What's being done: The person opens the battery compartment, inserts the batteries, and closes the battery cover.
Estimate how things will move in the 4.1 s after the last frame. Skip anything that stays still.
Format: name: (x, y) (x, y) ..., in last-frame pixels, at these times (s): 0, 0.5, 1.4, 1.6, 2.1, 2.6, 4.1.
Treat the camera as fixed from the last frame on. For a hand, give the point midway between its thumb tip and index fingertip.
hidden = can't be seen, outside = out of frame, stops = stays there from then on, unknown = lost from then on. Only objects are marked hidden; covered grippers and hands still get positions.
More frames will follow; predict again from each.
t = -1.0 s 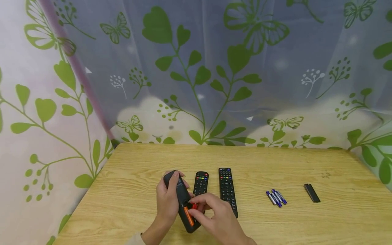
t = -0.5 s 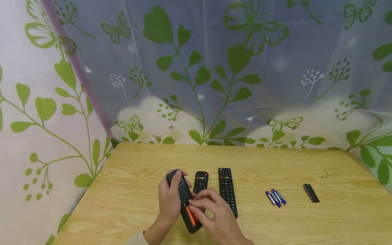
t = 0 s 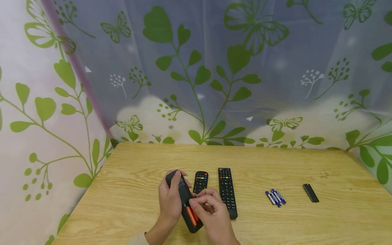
black remote with white buttons: (184, 200) (184, 202) (185, 204) (185, 204) (184, 203) (181, 200) (172, 199)
red-orange battery: (194, 214) (194, 215) (194, 219) (194, 219) (193, 215) (190, 211) (180, 209)
left hand: (183, 170) (183, 172) (184, 173) (183, 173) (183, 172) (179, 170) (171, 169)
right hand: (191, 196) (191, 197) (186, 205) (186, 205) (186, 203) (196, 204) (284, 169)

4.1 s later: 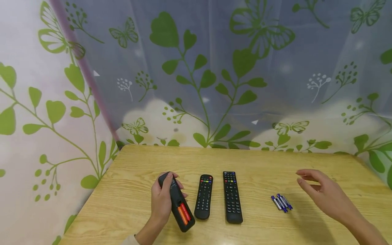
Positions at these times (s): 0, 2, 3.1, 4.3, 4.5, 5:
black battery cover: hidden (315, 197) (220, 198) (188, 209) (188, 211) (187, 214)
right hand: (291, 173) (303, 188) (216, 189) (186, 205) (186, 207) (185, 208)

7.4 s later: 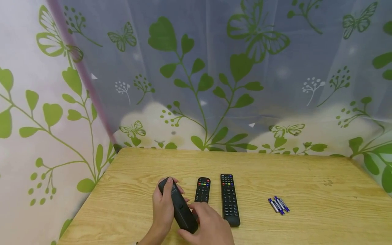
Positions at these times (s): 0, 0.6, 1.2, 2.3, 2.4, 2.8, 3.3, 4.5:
black remote with white buttons: (179, 206) (181, 203) (180, 198) (172, 184) (170, 183) (170, 189) stops
black battery cover: (186, 218) (190, 214) (188, 209) hidden hidden hidden hidden hidden
left hand: (175, 176) (178, 178) (178, 181) (167, 171) (165, 171) (164, 173) (164, 178) (167, 182)
right hand: (183, 213) (186, 210) (185, 206) (177, 191) (176, 190) (175, 191) (174, 191) (167, 198)

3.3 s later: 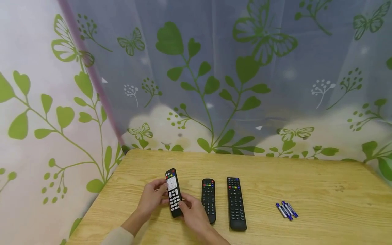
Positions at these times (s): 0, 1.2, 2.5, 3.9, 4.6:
left hand: (170, 179) (174, 184) (171, 186) (200, 177) (202, 181)
right hand: (180, 193) (174, 200) (179, 194) (209, 186) (212, 191)

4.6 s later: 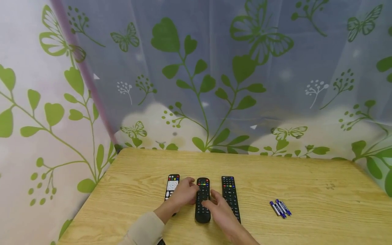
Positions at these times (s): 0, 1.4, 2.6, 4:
short rounded black remote: (203, 200) (203, 201) (203, 202) (206, 184)
left hand: (197, 180) (204, 184) (207, 185) (203, 163)
right hand: (207, 190) (209, 192) (210, 193) (218, 187)

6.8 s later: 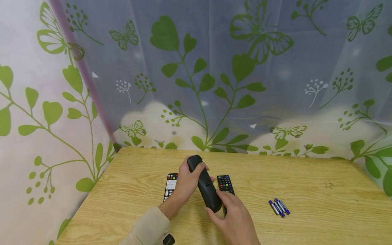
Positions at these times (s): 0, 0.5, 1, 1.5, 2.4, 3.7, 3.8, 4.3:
left hand: (203, 158) (203, 158) (204, 157) (206, 159) (207, 160) (211, 165) (210, 164) (207, 162)

